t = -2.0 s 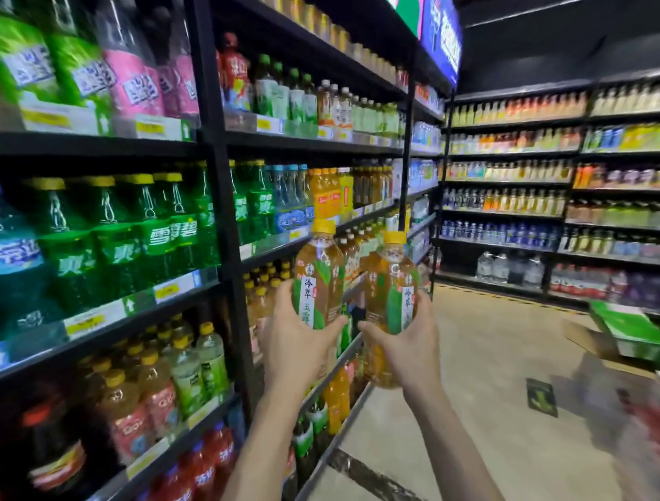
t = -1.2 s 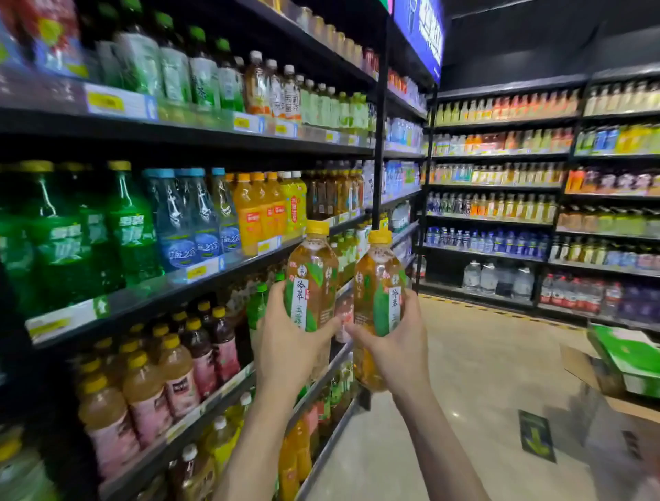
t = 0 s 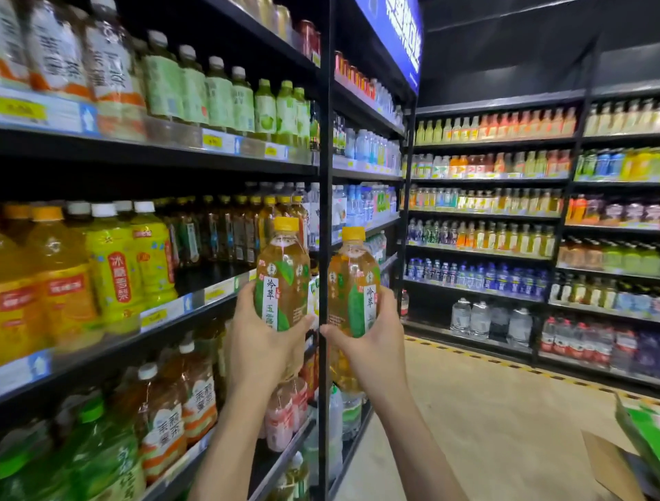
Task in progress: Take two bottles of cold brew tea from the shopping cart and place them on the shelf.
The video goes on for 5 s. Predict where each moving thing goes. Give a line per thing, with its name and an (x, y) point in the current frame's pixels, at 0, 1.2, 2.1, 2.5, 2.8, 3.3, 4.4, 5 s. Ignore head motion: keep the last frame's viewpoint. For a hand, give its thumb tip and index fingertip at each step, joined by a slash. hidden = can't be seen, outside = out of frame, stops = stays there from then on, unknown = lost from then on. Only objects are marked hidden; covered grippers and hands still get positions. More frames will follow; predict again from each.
cold brew tea bottle with green label and yellow cap: (283, 291) (293, 206) (250, 221) (260, 220) (264, 222) (264, 222) (234, 222) (224, 221)
cold brew tea bottle with green label and yellow cap: (354, 305) (279, 221) (242, 229) (245, 231) (250, 231) (245, 233) (215, 234) (207, 233)
left hand: (313, 315)/(266, 279) (258, 238)/(229, 217) (221, 252)/(194, 239) (224, 253)/(196, 240) (225, 252)/(192, 240) (220, 258)/(195, 243) (201, 257)/(166, 238) (197, 254)/(166, 241)
right hand: (318, 326)/(355, 286) (256, 242)/(276, 213) (223, 251)/(238, 227) (229, 256)/(244, 230) (233, 256)/(243, 230) (234, 258)/(236, 232) (211, 254)/(213, 232) (204, 253)/(206, 234)

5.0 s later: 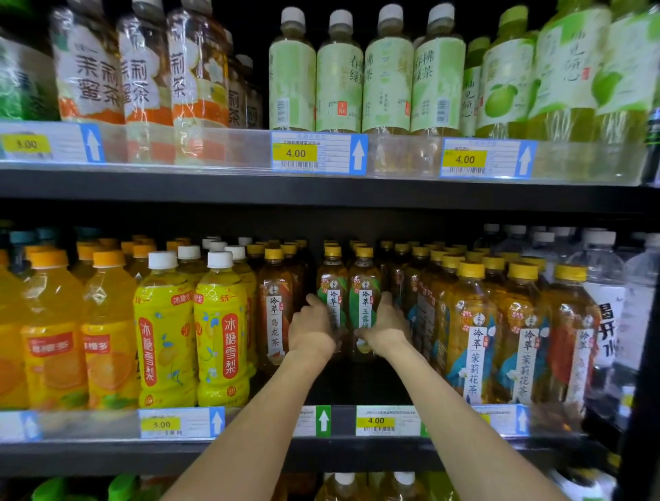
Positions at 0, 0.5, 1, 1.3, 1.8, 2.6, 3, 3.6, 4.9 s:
cold brew tea bottle with green label and yellow cap: (332, 301) (337, 292) (412, 329) (412, 329) hidden hidden hidden hidden hidden
cold brew tea bottle with green label and yellow cap: (364, 303) (365, 297) (393, 306) (393, 306) hidden hidden hidden hidden hidden
left hand: (341, 331)/(311, 301) (329, 331)/(305, 293) (309, 340)/(300, 298) (231, 374)/(209, 317) unknown
right hand: (358, 331)/(377, 300) (347, 333)/(374, 298) (323, 352)/(330, 284) (258, 388)/(257, 312) unknown

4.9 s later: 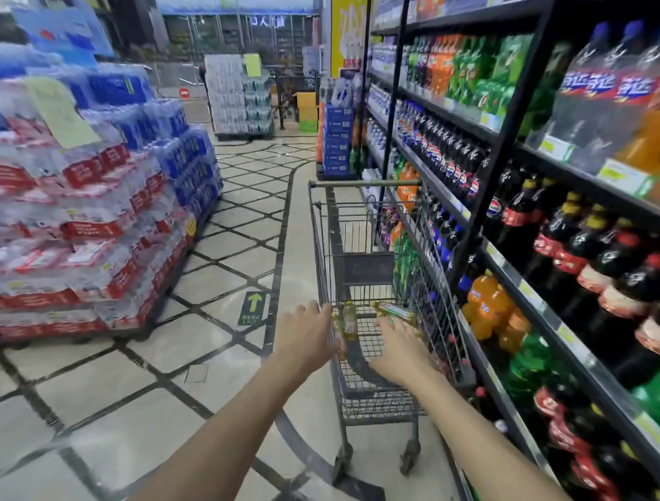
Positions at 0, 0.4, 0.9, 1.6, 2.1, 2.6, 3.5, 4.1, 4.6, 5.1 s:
cold brew tea bottle with green label and yellow cap: (339, 339) (339, 339) (339, 339) (339, 339) (339, 339) (338, 336) (365, 312) (380, 265) (401, 247) (402, 258)
cold brew tea bottle with green label and yellow cap: (350, 320) (350, 320) (350, 320) (350, 320) (349, 314) (376, 339) (381, 327) (397, 292) (415, 277) (394, 318)
left hand: (343, 334)/(328, 310) (314, 285)/(310, 269) (333, 259)/(332, 248) (356, 274)/(355, 268) (340, 291)/(343, 288) (345, 332)/(337, 324) (372, 318)/(365, 309) (386, 268)/(387, 260) (398, 250)/(423, 233) (379, 256)/(439, 226)
right hand: (372, 362)/(375, 321) (331, 302)/(346, 277) (346, 283)/(360, 268) (351, 294)/(362, 294) (344, 313)/(358, 305) (366, 333)/(385, 328) (372, 318)/(380, 320) (379, 269)/(406, 288) (399, 248)/(424, 269) (360, 244)/(417, 316)

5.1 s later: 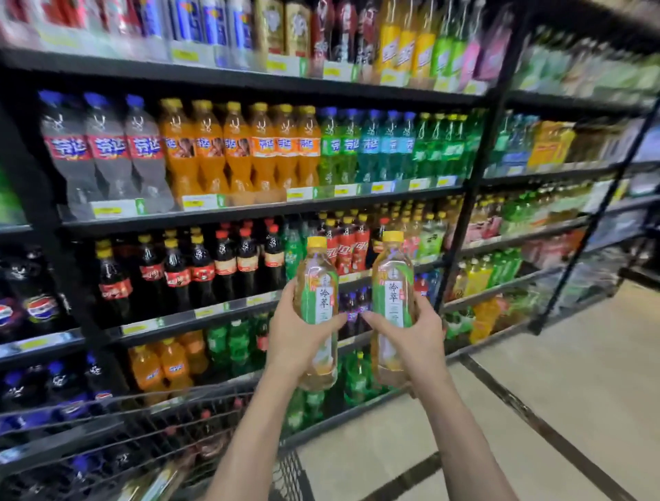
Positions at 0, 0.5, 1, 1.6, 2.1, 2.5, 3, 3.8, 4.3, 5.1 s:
cold brew tea bottle with green label and yellow cap: (317, 313) (496, 274) (591, 232) (616, 197) (640, 189) (647, 183) (625, 171) (605, 158) (606, 146) (585, 140)
cold brew tea bottle with green label and yellow cap: (393, 309) (601, 287) outside outside outside outside outside (631, 161) (619, 145) (593, 138)
left hand: (349, 311)/(298, 273) (550, 280)/(477, 228) (649, 234)/(580, 189) (658, 197)/(612, 167) outside/(634, 165) outside/(643, 162) (650, 171)/(619, 154) (621, 158)/(597, 144) (616, 147)/(597, 134) (595, 143)/(581, 130)
right hand: (359, 312)/(398, 288) (562, 290)/(592, 274) (651, 235)/outside (659, 204)/outside outside outside (652, 177)/outside (623, 161)/(629, 156) (618, 145)/(618, 138) (588, 143)/(593, 133)

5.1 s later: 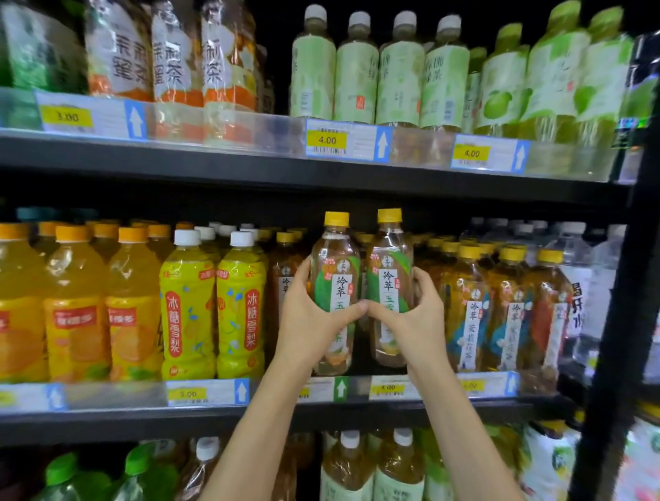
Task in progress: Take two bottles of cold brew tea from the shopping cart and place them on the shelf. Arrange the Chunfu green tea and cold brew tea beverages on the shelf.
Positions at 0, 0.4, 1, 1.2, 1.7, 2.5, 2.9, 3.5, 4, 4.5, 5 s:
cold brew tea bottle with green label and yellow cap: (334, 292) (337, 307) (338, 307) (341, 307) (344, 301) (345, 295) (347, 297) (347, 297) hidden hidden hidden
cold brew tea bottle with green label and yellow cap: (391, 287) (388, 308) (392, 307) (388, 306) (376, 301) (376, 295) (382, 290) (382, 290) hidden hidden hidden
left hand: (370, 307)/(323, 255) (366, 325)/(323, 277) (358, 340)/(313, 280) (351, 334)/(316, 279) (350, 323)/(332, 285) (349, 325)/(326, 287) (327, 338)/(311, 309) (31, 475)/(10, 380) unknown
right hand: (360, 304)/(397, 266) (363, 331)/(391, 294) (385, 336)/(415, 281) (385, 335)/(409, 281) (374, 321)/(391, 280) (376, 316)/(395, 278) (351, 342)/(358, 283) (107, 453)/(127, 336) unknown

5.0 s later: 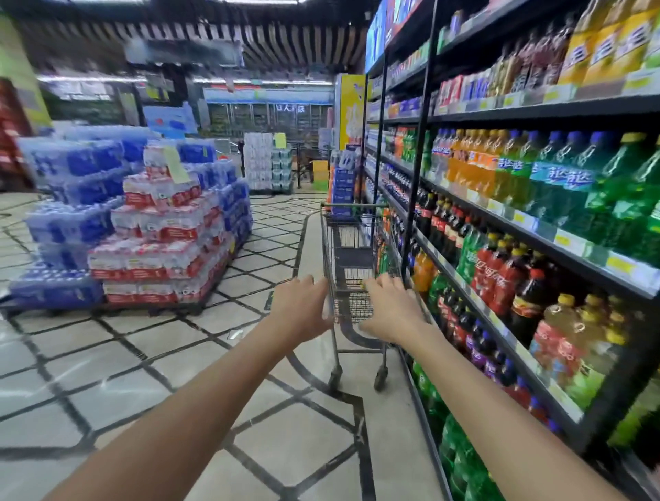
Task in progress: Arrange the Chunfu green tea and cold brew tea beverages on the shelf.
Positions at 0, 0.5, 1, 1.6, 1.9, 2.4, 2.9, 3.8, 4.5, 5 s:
cold brew tea bottle with green label and yellow cap: hidden hidden hidden (375, 294) (375, 294) (375, 294) (375, 294) (375, 294) (358, 292) (354, 298)
left hand: (341, 314)/(326, 279) (315, 259)/(307, 240) (312, 237)/(308, 221) (333, 231)/(331, 221) (339, 229)/(338, 220) (340, 224)/(342, 218) (346, 238)/(350, 236) (360, 282)/(366, 279) (363, 283)/(354, 285) (360, 292)/(353, 288)
right hand: (360, 324)/(366, 279) (328, 267)/(334, 239) (329, 245)/(334, 225) (347, 230)/(352, 216) (351, 230)/(356, 219) (349, 237)/(357, 230) (359, 252)/(368, 247) (375, 289)/(381, 284) (355, 289)/(363, 289) (370, 290)/(377, 283)

